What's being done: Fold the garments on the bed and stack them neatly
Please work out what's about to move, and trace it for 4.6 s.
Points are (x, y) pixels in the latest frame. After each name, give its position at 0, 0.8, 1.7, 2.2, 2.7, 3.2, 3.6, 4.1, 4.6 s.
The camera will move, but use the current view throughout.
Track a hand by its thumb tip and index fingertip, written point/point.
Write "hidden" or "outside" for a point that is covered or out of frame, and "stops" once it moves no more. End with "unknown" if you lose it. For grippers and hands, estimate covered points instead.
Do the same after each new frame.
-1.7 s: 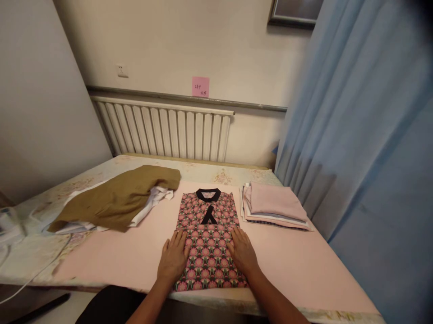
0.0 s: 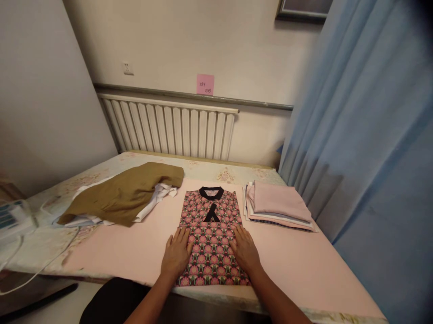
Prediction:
left hand: (191, 241)/(190, 230) (191, 241)/(190, 230) (169, 282)/(167, 284) (170, 282)/(171, 281) (176, 281)/(175, 288) (176, 281)/(177, 288) (176, 279)/(177, 288) stops

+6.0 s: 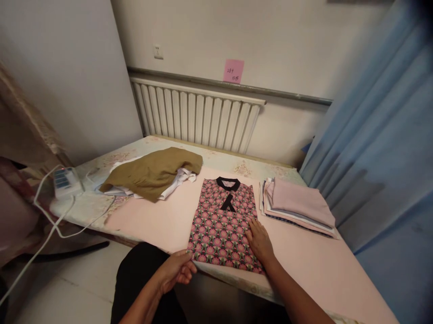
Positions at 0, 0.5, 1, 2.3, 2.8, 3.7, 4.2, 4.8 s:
left hand: (195, 250)/(193, 259) (190, 250)/(185, 262) (210, 235)/(210, 224) (207, 224)/(205, 213) (208, 223)/(205, 213) (207, 221)/(205, 210) (205, 215)/(205, 205) (193, 205)/(196, 202)
right hand: (248, 231)/(248, 221) (233, 241)/(234, 228) (220, 252)/(220, 236) (221, 252)/(220, 236) (232, 250)/(235, 235) (245, 237)/(248, 224) (246, 231)/(247, 219) unknown

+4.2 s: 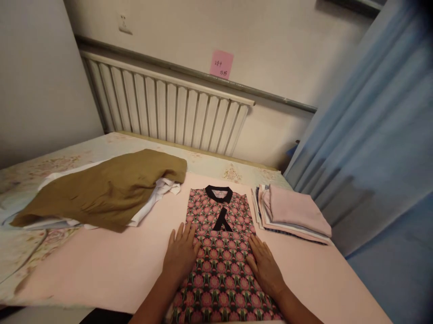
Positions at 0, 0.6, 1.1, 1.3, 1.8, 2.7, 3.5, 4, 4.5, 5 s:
left hand: (197, 241)/(196, 226) (179, 229)/(183, 224) (184, 238)/(190, 228) (184, 237)/(190, 228) (185, 237)/(190, 229) (185, 236)/(190, 229) (167, 272)/(172, 265) (178, 319)/outside (189, 321)/outside (187, 317)/outside

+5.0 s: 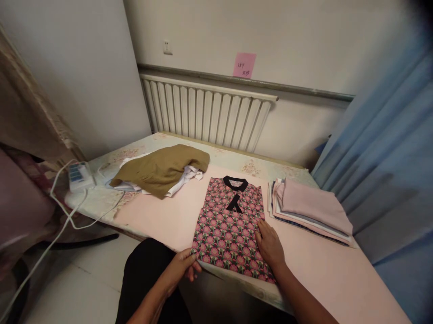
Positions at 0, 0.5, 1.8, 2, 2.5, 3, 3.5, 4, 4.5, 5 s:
left hand: (199, 253)/(198, 260) (200, 251)/(199, 260) (200, 253)/(197, 263) (199, 252)/(197, 263) (197, 252)/(195, 263) (194, 251)/(190, 262) (202, 230)/(203, 218) (215, 234)/(211, 220) (214, 223)/(211, 212) (214, 222)/(211, 211)

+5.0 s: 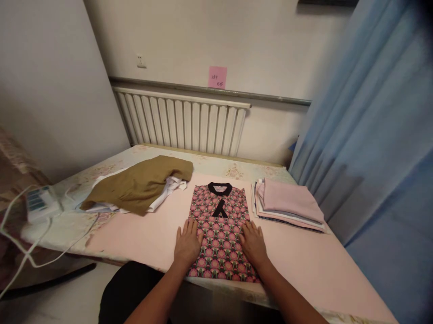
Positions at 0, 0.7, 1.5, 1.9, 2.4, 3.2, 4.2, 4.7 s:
left hand: (201, 232)/(197, 221) (201, 231)/(197, 220) (201, 232)/(197, 220) (201, 232)/(197, 221) (201, 232)/(197, 221) (200, 232)/(197, 221) (198, 259)/(200, 241) (187, 271)/(195, 256)
right hand: (241, 234)/(240, 225) (234, 254)/(235, 239) (238, 238)/(241, 225) (239, 239)/(241, 225) (240, 239)/(241, 226) (241, 239)/(241, 226) (254, 281)/(247, 265) (261, 271)/(249, 255)

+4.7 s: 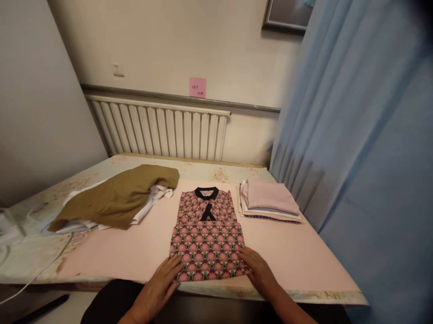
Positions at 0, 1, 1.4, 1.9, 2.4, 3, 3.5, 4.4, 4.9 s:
pink patterned top with black collar: (208, 234) (206, 233) (207, 234) (207, 233) (207, 240) (208, 253) (208, 231) (209, 240) (208, 241)
left hand: (176, 281)/(184, 264) (174, 254)/(184, 239) (176, 246)/(184, 232) (175, 243)/(185, 230) (174, 250)/(182, 239) (175, 256)/(176, 258) (179, 230)/(178, 237) (180, 240)/(180, 229) (204, 241)/(204, 227)
right hand: (249, 268)/(237, 254) (240, 252)/(231, 240) (238, 247)/(231, 236) (235, 243)/(229, 233) (239, 252)/(231, 240) (241, 251)/(241, 255) (233, 227)/(235, 234) (241, 240)/(239, 244) (242, 241)/(240, 240)

